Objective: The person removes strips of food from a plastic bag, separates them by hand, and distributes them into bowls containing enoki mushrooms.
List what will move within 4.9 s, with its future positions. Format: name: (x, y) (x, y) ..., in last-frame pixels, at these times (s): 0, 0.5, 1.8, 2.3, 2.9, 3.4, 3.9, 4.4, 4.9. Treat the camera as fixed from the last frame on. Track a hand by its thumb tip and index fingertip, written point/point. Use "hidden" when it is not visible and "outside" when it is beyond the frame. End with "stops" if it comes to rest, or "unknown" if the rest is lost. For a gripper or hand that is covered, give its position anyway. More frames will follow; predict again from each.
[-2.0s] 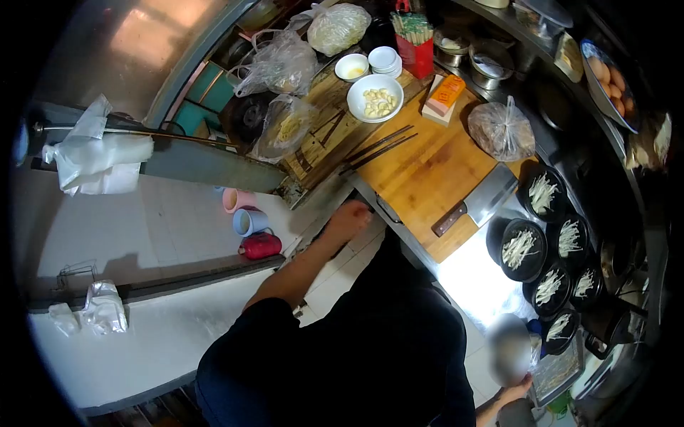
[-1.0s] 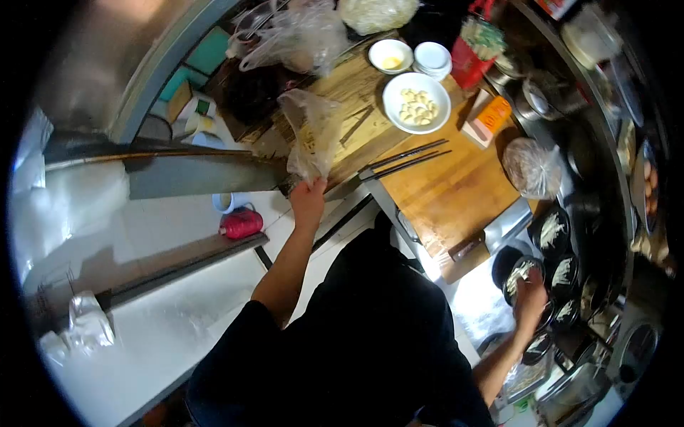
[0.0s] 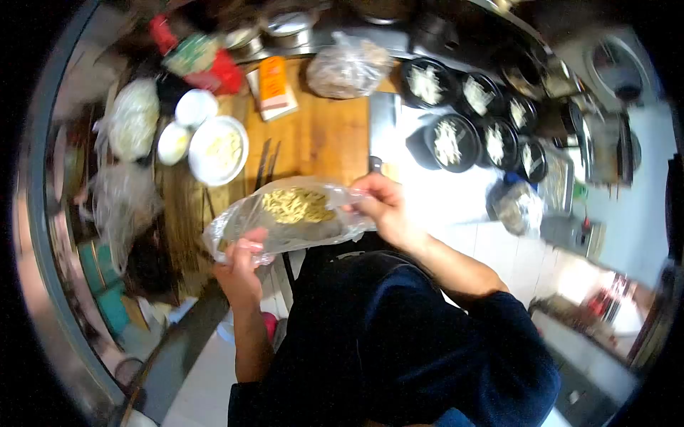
clear plastic bag of yellow strips: (291, 216) (472, 202) (452, 194) (451, 195) (457, 197) (455, 198) stops
left hand: (241, 243)/(253, 243) (442, 193)/(445, 200) (471, 222)/(467, 214) (467, 219)/(463, 212) (459, 206)/(458, 197) (453, 200)/(457, 184) (455, 205)/(451, 191) (458, 210)/(456, 195) (463, 210)/(457, 198)
right hand: (352, 197)/(348, 195) (509, 207)/(506, 204) (455, 198)/(453, 182) (456, 201)/(452, 183) (467, 209)/(469, 176) (475, 206)/(475, 187) (470, 206)/(471, 191) (471, 210)/(470, 192) (467, 211)/(464, 199)

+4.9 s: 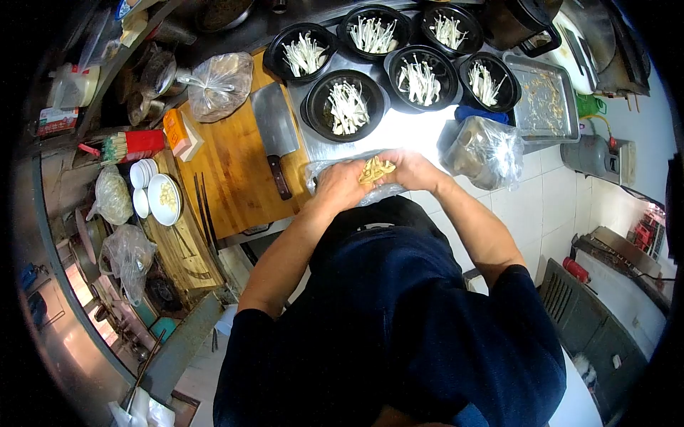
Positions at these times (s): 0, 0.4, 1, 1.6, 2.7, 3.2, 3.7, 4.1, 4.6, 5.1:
left hand: (375, 185)/(367, 171) (373, 182)/(360, 163) (364, 174)/(356, 165) (354, 187)/(350, 165) (346, 177)/(345, 150) (366, 172)/(363, 151) (349, 168)/(350, 150) (351, 172)/(345, 151) (361, 171)/(360, 160) (363, 173)/(364, 167)
right hand: (378, 185)/(372, 170) (380, 179)/(371, 165) (376, 174)/(370, 161) (384, 172)/(378, 158) (385, 170)/(381, 157) (380, 164)/(373, 152) (397, 164)/(393, 151) (370, 180)/(365, 160) (368, 174)/(367, 167) (372, 171)/(369, 162)

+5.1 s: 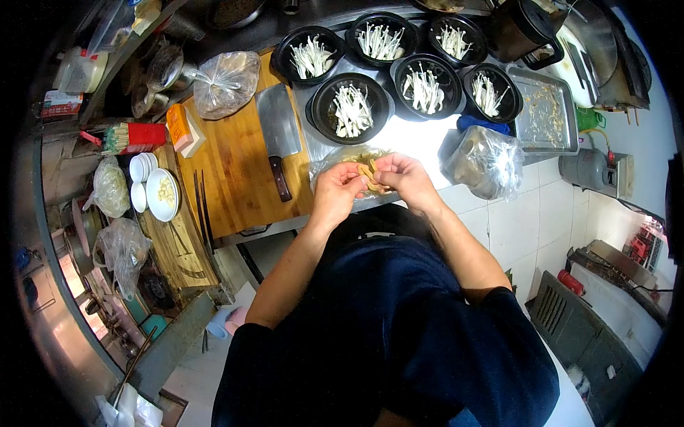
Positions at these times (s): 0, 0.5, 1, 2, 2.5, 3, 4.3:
small bunch of yellow strips: (369, 173) (372, 171) (385, 168) (356, 115) (342, 115) (342, 115) hidden
left hand: (366, 177)/(367, 171) (362, 178)/(362, 173) (366, 179)/(369, 178) (358, 196)/(359, 192) (354, 191)/(351, 175) (361, 182)/(357, 160) (361, 199)/(363, 192)
right hand: (375, 175)/(372, 166) (391, 160)/(393, 153) (398, 154)/(398, 146) (360, 112)/(360, 101) (378, 174)/(376, 167) (398, 167)/(400, 166) (399, 109)/(398, 106)

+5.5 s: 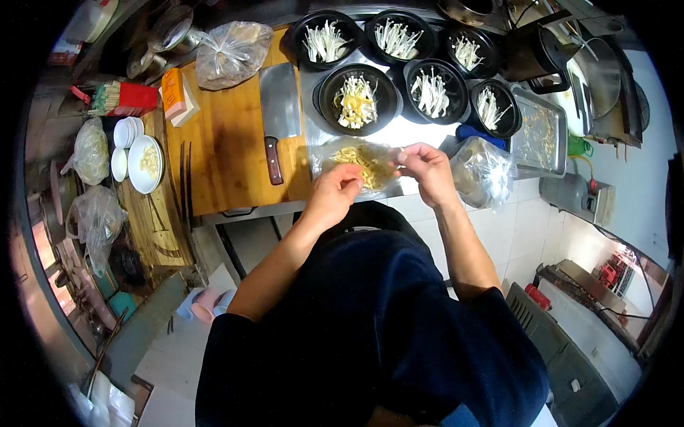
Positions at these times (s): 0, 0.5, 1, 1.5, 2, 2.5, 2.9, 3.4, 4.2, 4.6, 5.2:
yellow food strip: (392, 163) (402, 162) (441, 127) (397, 86) hidden hidden hidden hidden hidden hidden hidden
yellow food strip: hidden hidden hidden (369, 178) (356, 108) hidden hidden hidden hidden hidden hidden
yellow food strip: hidden hidden hidden hidden hidden hidden hidden (399, 170) (452, 125) (447, 94) (430, 89)
left hand: (359, 182)/(359, 170) (386, 167)/(387, 159) (374, 174)/(379, 174) (368, 180)/(369, 178) (352, 116)/(351, 110) (339, 127)/(339, 112) (363, 197)/(362, 189) (377, 178)/(377, 159) (370, 175)/(374, 170) (367, 181)/(371, 177) (362, 177)/(363, 173)
right hand: (399, 158)/(397, 159) (433, 149)/(429, 151) (454, 128)/(449, 130) (433, 72)/(426, 72) (413, 136)/(412, 130) (426, 170)/(426, 163) (393, 169)/(388, 160) (398, 167)/(397, 167) (474, 117)/(464, 117) (468, 100)/(471, 96) (393, 164)/(393, 163)

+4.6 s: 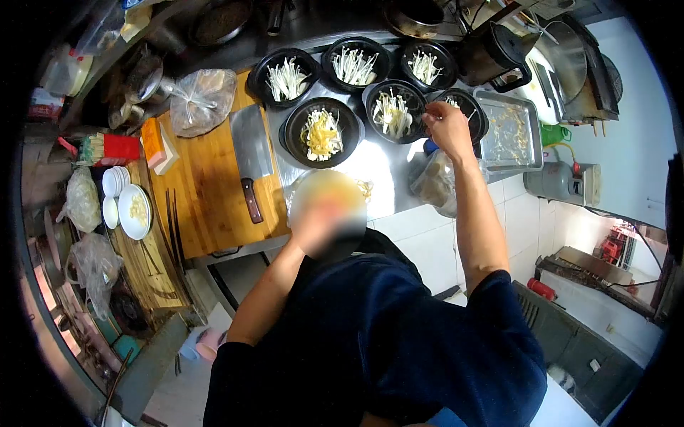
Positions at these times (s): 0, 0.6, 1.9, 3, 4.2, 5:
yellow food strip: (406, 113) (389, 111) hidden hidden hidden hidden
yellow food strip: hidden hidden hidden hidden (400, 153) (420, 97)
left hand: (339, 210)/(343, 206) (335, 206)/(336, 202) (341, 182)/(336, 170) (327, 192)/(322, 174) (345, 189)/(342, 178) (342, 196)/(339, 183)
right hand: (425, 115)/(428, 110) (363, 189)/(363, 189) (475, 123)/(471, 116) (351, 183)/(350, 181) (407, 152)/(407, 150) (443, 94)/(442, 93)

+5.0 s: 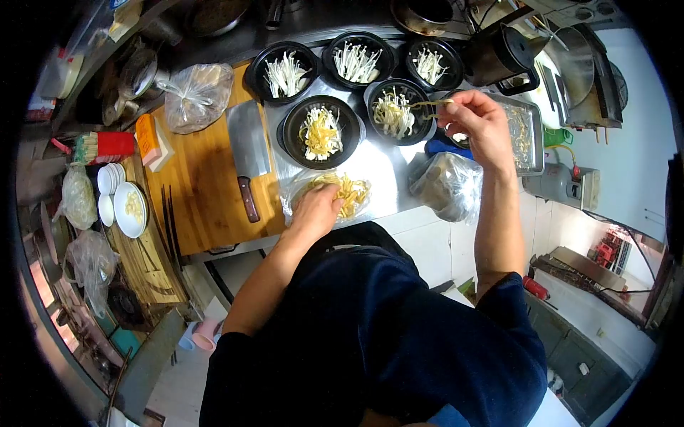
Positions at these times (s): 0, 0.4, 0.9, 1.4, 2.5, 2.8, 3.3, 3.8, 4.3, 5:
yellow food strip: (426, 105) (404, 117) hidden hidden hidden hidden hidden hidden hidden hidden
yellow food strip: hidden hidden hidden (365, 192) (375, 180) (388, 168) (415, 120) hidden hidden hidden
left hand: (341, 200)/(338, 185) (329, 193)/(331, 181) (332, 197)/(331, 186) (364, 201)/(364, 185) (372, 185)/(373, 187) (373, 158)/(374, 156) (390, 116)/(389, 116) (351, 169)/(345, 158) (331, 210)/(330, 202) (357, 212)/(362, 196)
right hand: (451, 103)/(451, 102) (420, 124)/(422, 111) (373, 200)/(374, 201) (368, 194)/(369, 190) (376, 194)/(381, 166) (409, 174)/(418, 146) (443, 125)/(439, 119) (430, 158)/(426, 150) (349, 197)/(344, 186) (371, 199)/(368, 195)

